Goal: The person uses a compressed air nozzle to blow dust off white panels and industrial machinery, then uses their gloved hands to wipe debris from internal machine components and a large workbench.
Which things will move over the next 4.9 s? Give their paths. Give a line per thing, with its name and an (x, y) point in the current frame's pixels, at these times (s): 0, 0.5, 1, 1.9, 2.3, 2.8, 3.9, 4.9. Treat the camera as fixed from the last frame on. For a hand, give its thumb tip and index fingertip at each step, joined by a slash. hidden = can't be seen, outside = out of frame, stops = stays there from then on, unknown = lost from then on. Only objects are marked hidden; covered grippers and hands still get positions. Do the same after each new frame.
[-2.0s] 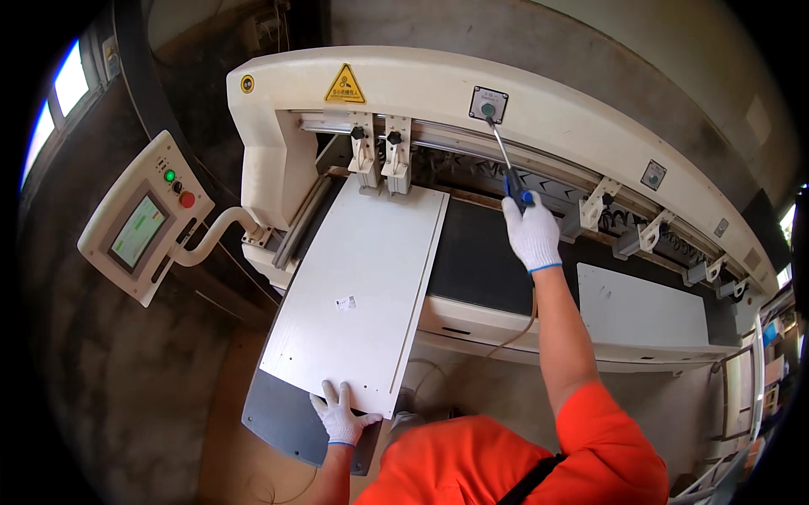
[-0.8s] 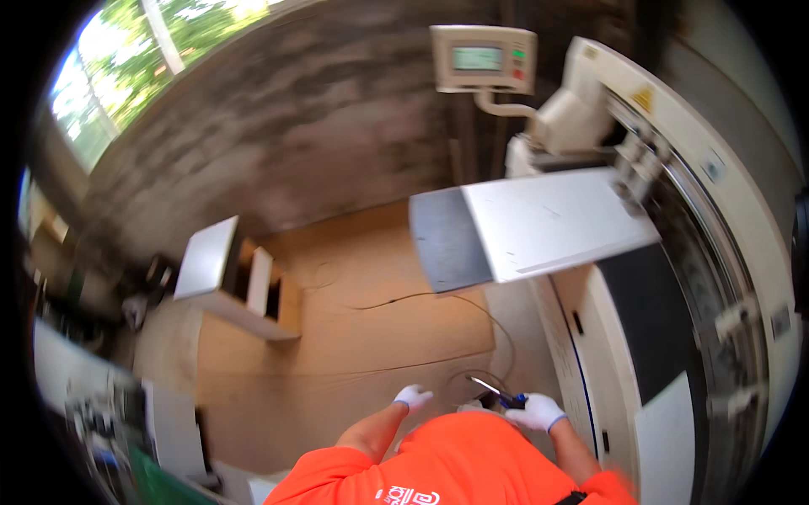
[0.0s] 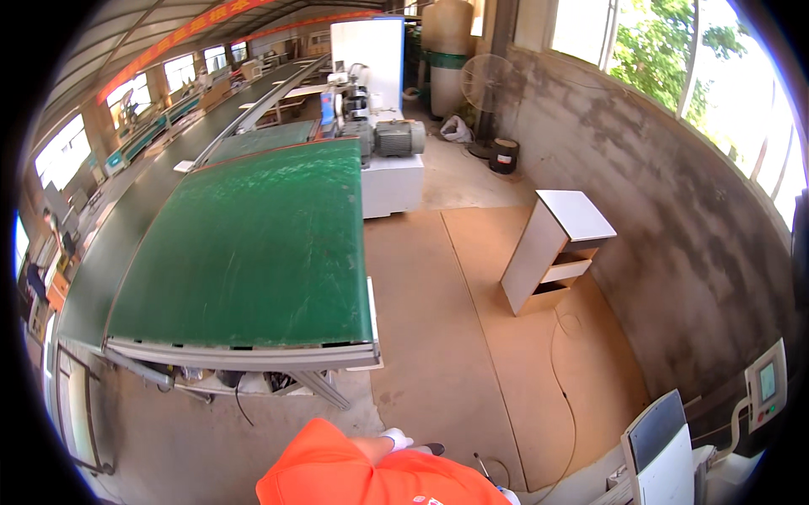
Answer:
blue compressed air gun: (488, 477) (469, 481) (451, 484) (430, 485) outside outside outside hidden
wide white grooved panel: (666, 473) (666, 473) (666, 473) (666, 473) (666, 473) (666, 473) (677, 498) outside
left hand: (412, 441)/(402, 442) (378, 463)/(371, 460) (339, 449)/(334, 450) (303, 437)/(298, 436) (319, 420)/(313, 419) (439, 440)/(428, 435) (622, 472)/(611, 481) (605, 439)/(590, 440)
right hand: (486, 486)/(492, 486) (460, 491)/(468, 493) (431, 470)/(441, 475) (419, 490)/(426, 500) outside outside outside outside

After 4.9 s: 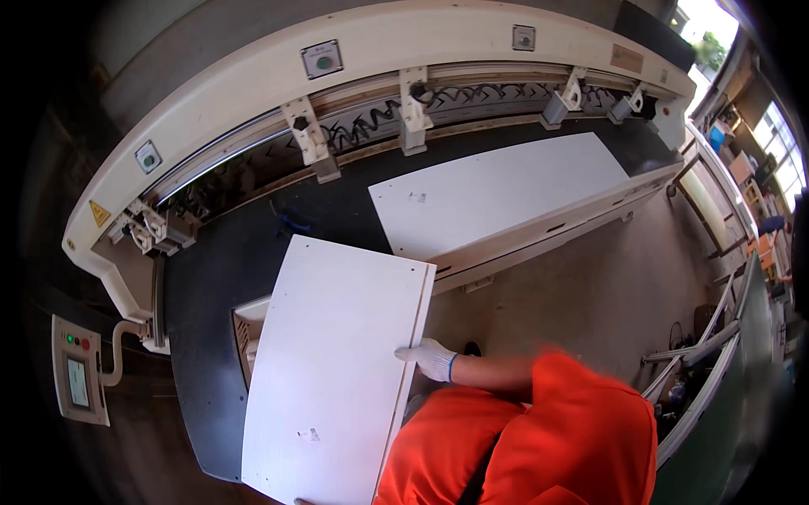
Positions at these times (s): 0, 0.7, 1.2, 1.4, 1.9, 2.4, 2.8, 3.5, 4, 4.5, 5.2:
wide white grooved panel: (335, 372) (561, 174) (593, 158) (628, 162) (711, 202) (738, 196) (737, 191) (731, 157) (723, 151) (719, 141) (719, 135)
long white panel: (506, 192) (506, 192) (618, 152) (645, 170) (731, 225) (757, 227) (754, 224) (740, 182) (733, 178) stops
left hand: (305, 478)/(318, 473) (384, 240)/(362, 253) (415, 225)/(403, 241) (457, 204)/(445, 220) (575, 182)/(561, 196) (649, 169)/(637, 181) (663, 159)/(658, 166) (677, 140)/(672, 143) (671, 131)/(668, 134) (672, 135)/(665, 131) (677, 141)/(672, 134)
right hand: (397, 350)/(393, 350) (540, 212)/(538, 220) (562, 218)/(557, 223) (583, 238)/(579, 240) (670, 267)/(666, 265) (712, 262)/(709, 261) (717, 250)/(714, 250) (716, 204)/(714, 205) (710, 189)/(707, 191) (710, 185)/(708, 187) (708, 191)/(706, 193)

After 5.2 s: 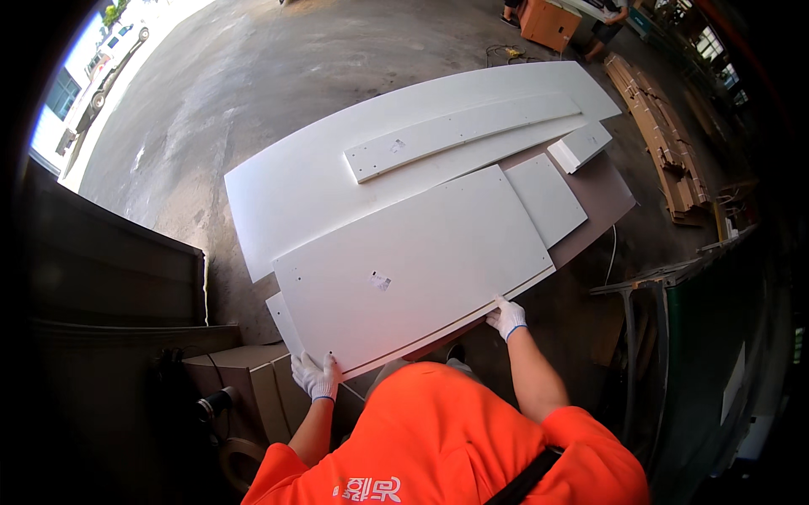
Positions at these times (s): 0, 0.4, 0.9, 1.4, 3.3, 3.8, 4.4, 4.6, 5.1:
left hand: (330, 358)/(303, 352) (311, 326)/(288, 323) (294, 306)/(272, 304) (417, 307)/(408, 280) (581, 462)/(582, 453) outside outside outside outside
right hand: (497, 295)/(493, 299) (488, 298)/(485, 302) (453, 297)/(457, 305) (498, 366)/(500, 370) outside outside outside outside outside

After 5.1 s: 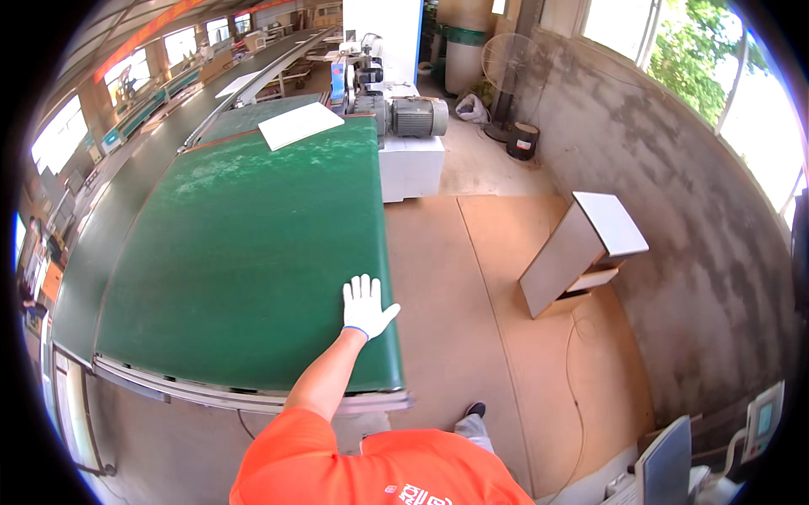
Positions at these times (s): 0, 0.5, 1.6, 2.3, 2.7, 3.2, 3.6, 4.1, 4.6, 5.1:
left hand: (392, 306)/(370, 279) (324, 302)/(297, 296) (419, 208)/(410, 219) (477, 106)/(474, 109) (444, 113)/(439, 119) (425, 98)/(423, 104) (422, 69)/(420, 72) (410, 70)/(410, 73) (365, 53)/(360, 56) (363, 61)/(360, 63)
right hand: (505, 481)/(504, 481) (550, 307)/(550, 310) (524, 208)/(527, 212) (509, 161)/(510, 166) (503, 144)/(505, 148) (470, 98)/(473, 101) (473, 113)/(474, 116) (432, 73)/(432, 74) (398, 55)/(398, 57) (388, 57)/(388, 60)

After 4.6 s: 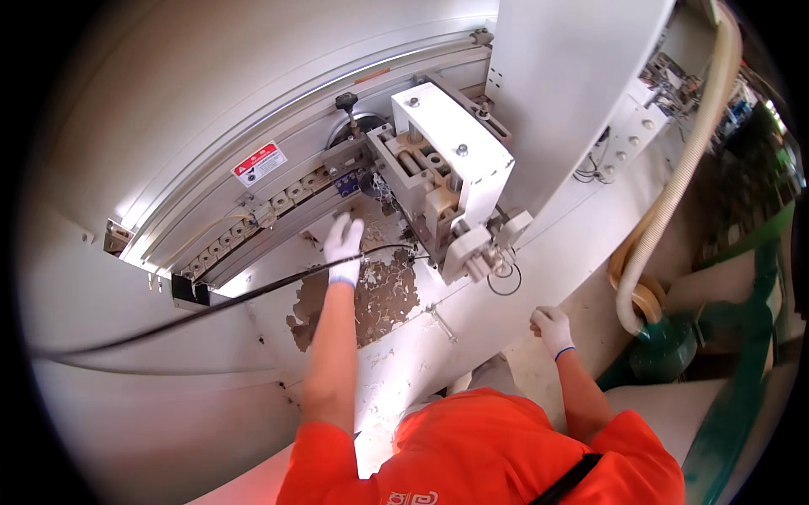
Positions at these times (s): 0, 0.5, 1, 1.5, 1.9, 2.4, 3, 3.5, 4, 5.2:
clump of pale shavings: hidden hidden hidden hidden (462, 184) (455, 189) (462, 188) (468, 181) (461, 189) (465, 211)
left hand: (357, 226)/(344, 217) (367, 231)/(357, 230) (363, 319)/(356, 317) (397, 408)/(391, 403) (390, 408)/(391, 406) (393, 410)/(398, 408) (396, 413)/(396, 411) (395, 409)/(395, 411) (395, 402)/(396, 408) (411, 417)/(414, 418)
right hand: (535, 313)/(532, 315) (530, 264)/(527, 267) (450, 175)/(456, 162) (445, 168)/(439, 162) (471, 179)/(466, 176) (448, 176)/(441, 171) (454, 173)/(447, 162) (471, 174)/(466, 171) (455, 179)/(446, 170) (460, 215)/(474, 206)

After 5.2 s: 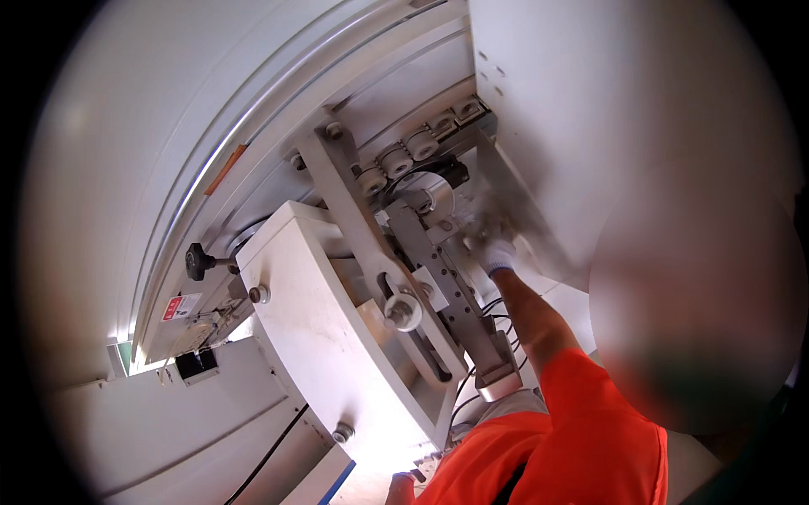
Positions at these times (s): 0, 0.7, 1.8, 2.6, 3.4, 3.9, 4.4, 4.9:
clump of pale shavings: (480, 227) hidden hidden (477, 366) (384, 307) (349, 271) (371, 369) (345, 329)
left hand: (411, 439)/(415, 437) (326, 379)/(330, 374) (327, 320)/(328, 317) (371, 413)/(365, 410) (355, 382)/(323, 384) (366, 369)/(328, 348) (373, 369)/(359, 356) (349, 336)/(329, 322)
right hand: (472, 236)/(494, 218) (502, 245)/(503, 237) (592, 260)/(581, 256) (479, 351)/(483, 360) (394, 326)/(391, 309) (349, 285)/(351, 264) (373, 374)/(363, 356) (347, 324)/(340, 304)

